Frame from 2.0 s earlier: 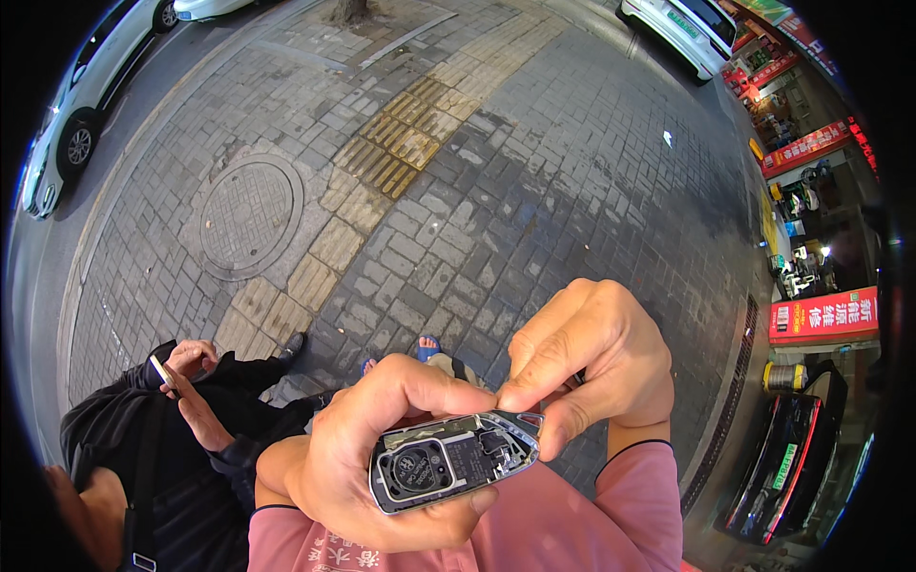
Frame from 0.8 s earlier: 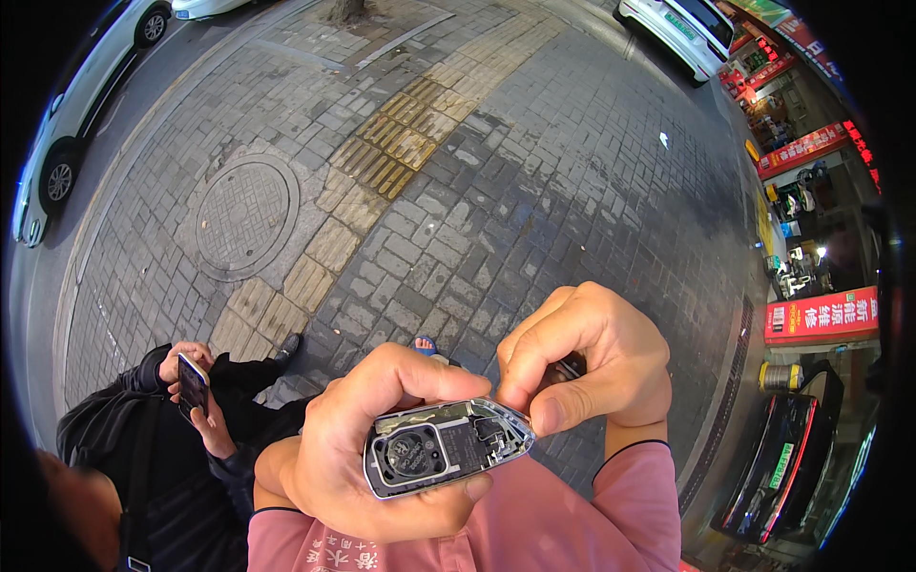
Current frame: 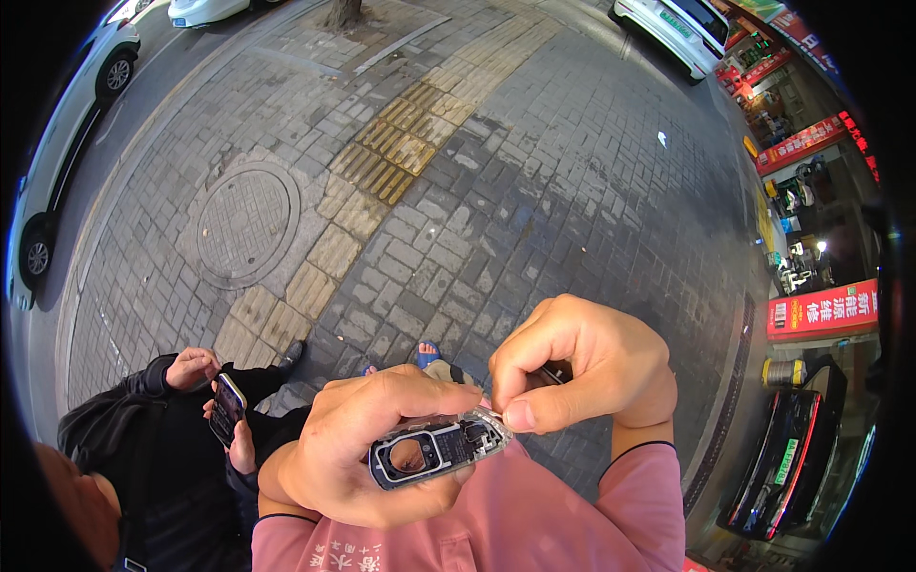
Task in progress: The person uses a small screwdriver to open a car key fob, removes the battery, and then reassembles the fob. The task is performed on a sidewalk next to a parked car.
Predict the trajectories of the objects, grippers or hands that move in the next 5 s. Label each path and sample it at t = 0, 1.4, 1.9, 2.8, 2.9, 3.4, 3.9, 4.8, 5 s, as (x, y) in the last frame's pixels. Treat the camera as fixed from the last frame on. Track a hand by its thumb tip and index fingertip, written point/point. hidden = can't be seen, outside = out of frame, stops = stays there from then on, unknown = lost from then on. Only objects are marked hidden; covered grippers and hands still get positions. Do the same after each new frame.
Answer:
opened black and silver car key fob: (437, 449) (344, 96) (330, 17) outside outside outside outside outside outside
metal emergency key blade: (547, 376) hidden hidden hidden hidden outside outside stops
left hand: (456, 461)/(469, 394) (362, 111)/(358, 71) (337, 24)/(340, 4) outside outside outside outside outside outside
right hand: (511, 425)/(516, 424) (390, 71)/(400, 81) outside/(366, 5) outside outside outside outside outside outside

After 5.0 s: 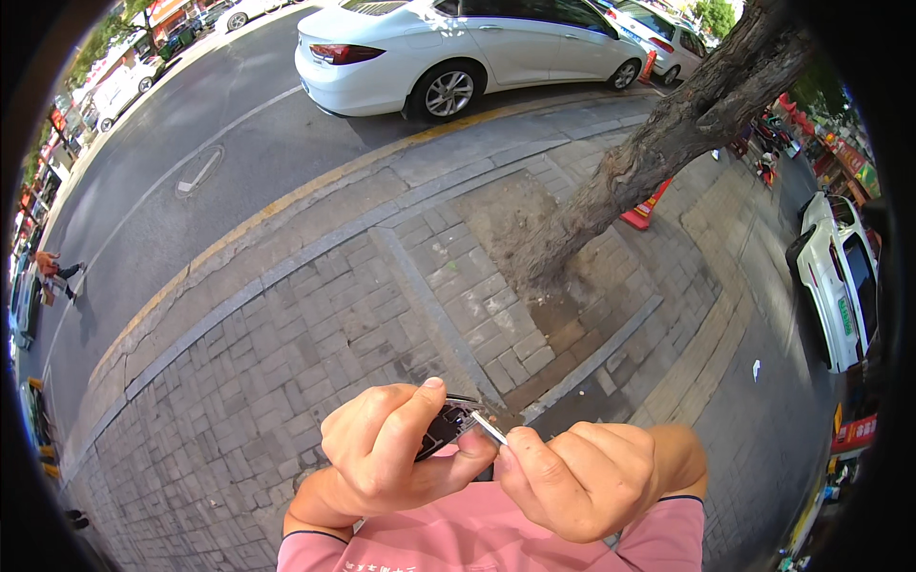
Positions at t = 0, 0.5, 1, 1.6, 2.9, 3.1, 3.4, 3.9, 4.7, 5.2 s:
opened black and silver car key fob: (442, 426) (379, 271) (297, 182) (256, 154) (279, 141) (285, 138) (283, 134) (274, 137) (265, 155) (270, 165)
metal emergency key blade: (497, 435) (427, 275) (308, 171) (268, 143) (317, 146) (312, 139) (313, 138) (293, 143) (280, 164) (294, 162)
left hand: (457, 421)/(441, 388) (407, 277)/(390, 226) (322, 197)/(294, 153) (283, 158)/(253, 126) (289, 158)/(301, 121) (296, 160)/(299, 112) (298, 162)/(288, 106) (290, 160)/(281, 114) (266, 184)/(272, 132) (270, 194)/(280, 139)
right hand: (520, 448)/(524, 430) (450, 291)/(449, 269) (319, 180)/(318, 157) (273, 154)/(271, 130) (312, 152)/(321, 139) (310, 143)/(316, 137) (311, 143)/(317, 137) (293, 149)/(301, 136) (303, 165)/(282, 150) (298, 173)/(280, 158)

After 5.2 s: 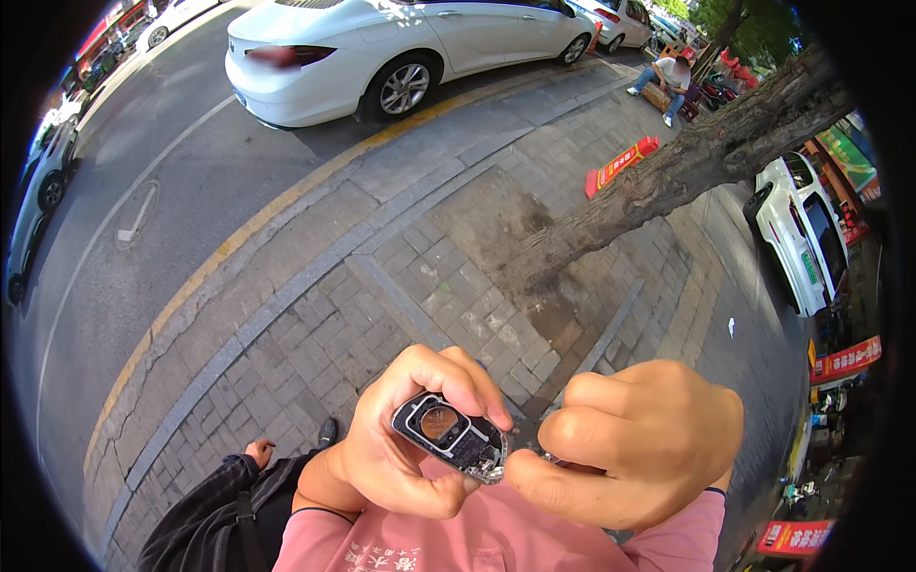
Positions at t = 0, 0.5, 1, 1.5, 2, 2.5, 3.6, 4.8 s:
opened black and silver car key fob: (451, 436) (450, 425) (440, 425) (440, 421) (442, 426) (450, 438) (440, 430) (403, 380)
metal emergency key blade: (545, 458) hidden hidden hidden hidden hidden (511, 433) (514, 348)
left hand: (467, 475)/(473, 406) (457, 464)/(469, 391) (457, 464)/(461, 396) (462, 458)/(459, 384) (458, 476)/(461, 383) (460, 481)/(470, 400) (449, 468)/(463, 398) (428, 424)/(394, 315)
right hand: (557, 470)/(527, 466) (553, 467)/(528, 451) (543, 461)/(518, 453) (549, 461)/(523, 453) (541, 469)/(515, 463) (558, 480)/(522, 473) (532, 457)/(500, 449) (493, 398)/(485, 371)

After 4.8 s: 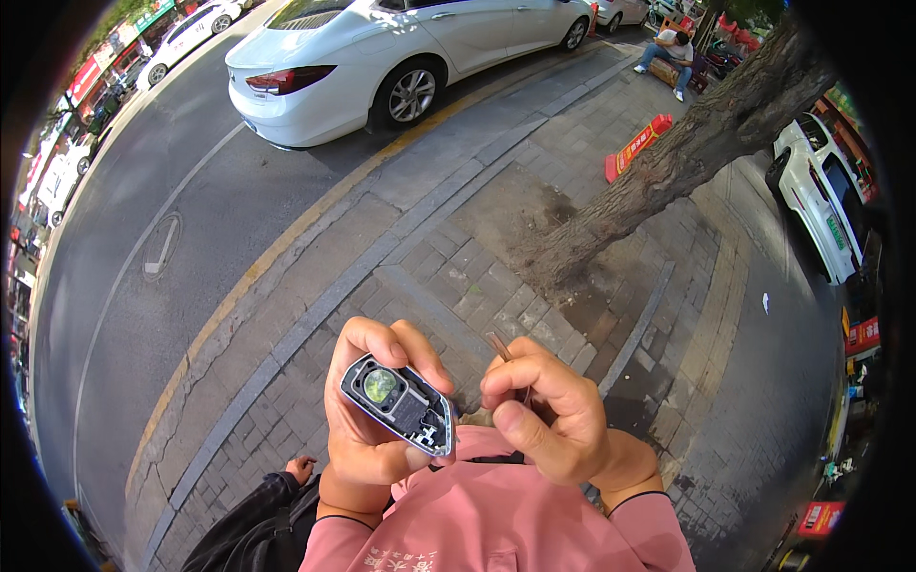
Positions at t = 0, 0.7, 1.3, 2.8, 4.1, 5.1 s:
opened black and silver car key fob: (399, 406) (412, 408) (412, 416) (413, 371) (427, 429) (435, 460)
metal emergency key blade: (511, 366) (501, 387) (477, 392) (509, 352) (526, 395) (541, 416)
left hand: (425, 446)/(387, 345) (454, 449)/(394, 364) (451, 435)/(399, 381) (423, 416)/(412, 322) (468, 464)/(397, 388) (482, 478)/(408, 427)
right hand: (492, 417)/(483, 391) (476, 436)/(469, 407) (483, 429)/(481, 432) (464, 419)/(474, 358) (489, 445)/(507, 428) (498, 459)/(512, 446)

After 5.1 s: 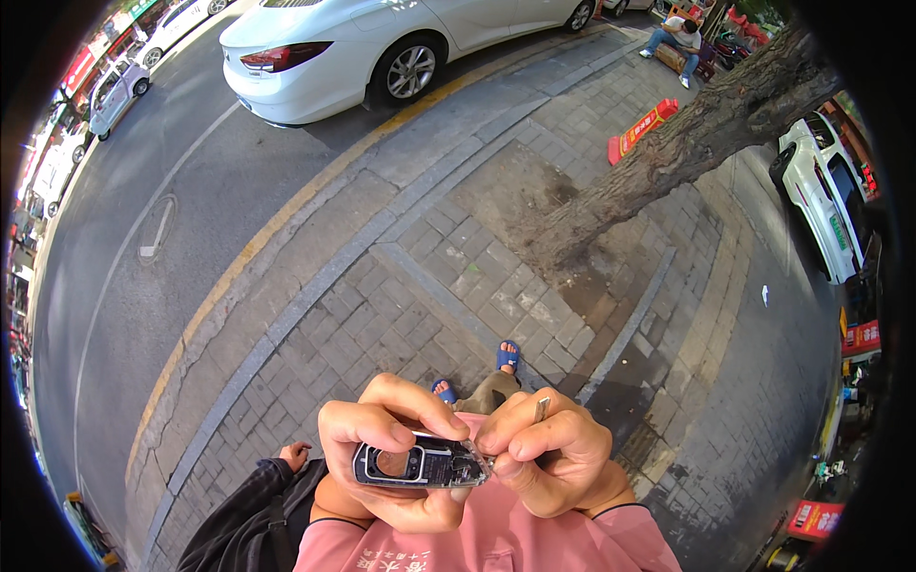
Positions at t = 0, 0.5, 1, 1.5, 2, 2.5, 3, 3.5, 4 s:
opened black and silver car key fob: (421, 463) (435, 474) (433, 465) (422, 454) (417, 448) (420, 433) (448, 477) (446, 471) (443, 396)
metal emergency key blade: (540, 416) (554, 426) (561, 428) (568, 399) (564, 420) (555, 417) (522, 437) (507, 430) (499, 379)
left hand: (473, 482)/(390, 428) (485, 503)/(404, 443) (476, 502)/(401, 426) (465, 492)/(388, 413) (456, 488)/(384, 406) (462, 479)/(400, 388) (480, 512)/(441, 451) (486, 505)/(445, 443) (460, 446)/(432, 333)
right hand: (490, 462)/(507, 448) (503, 473)/(525, 463) (501, 474)/(525, 463) (547, 441)/(556, 383) (530, 452)/(569, 433) (557, 436)/(544, 399) (538, 465)/(548, 453) (531, 448)/(523, 442) (517, 381)/(496, 379)

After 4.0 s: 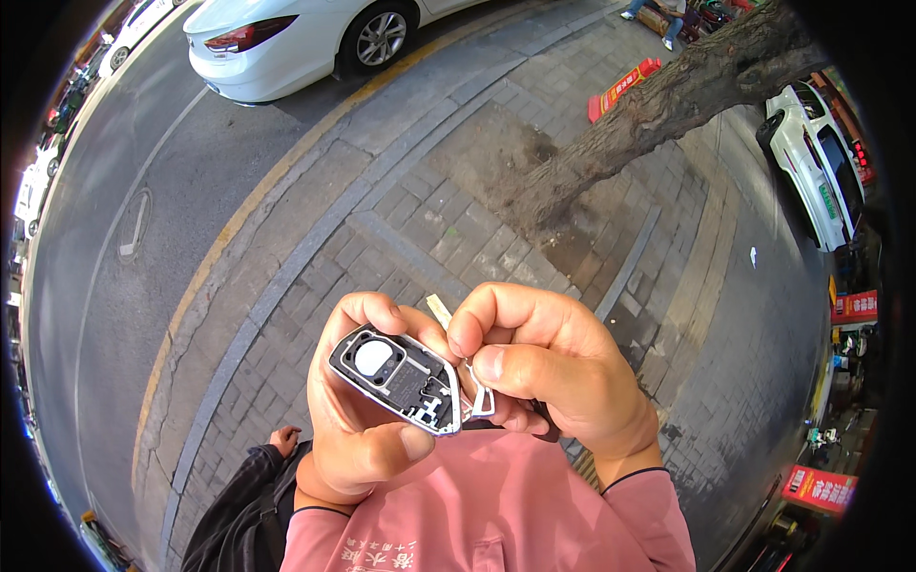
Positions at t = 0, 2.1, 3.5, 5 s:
opened black and silver car key fob: (398, 379) (412, 448) (415, 439) (418, 442)
metal emergency key blade: (462, 356) (467, 392) (466, 402) (481, 395)
left hand: (420, 437)/(384, 305) (470, 480)/(415, 424) (472, 489)/(412, 409) (472, 481)/(408, 398)
right hand: (484, 358)/(459, 356) (489, 445)/(509, 414) (499, 447)/(541, 421) (509, 431)/(541, 405)

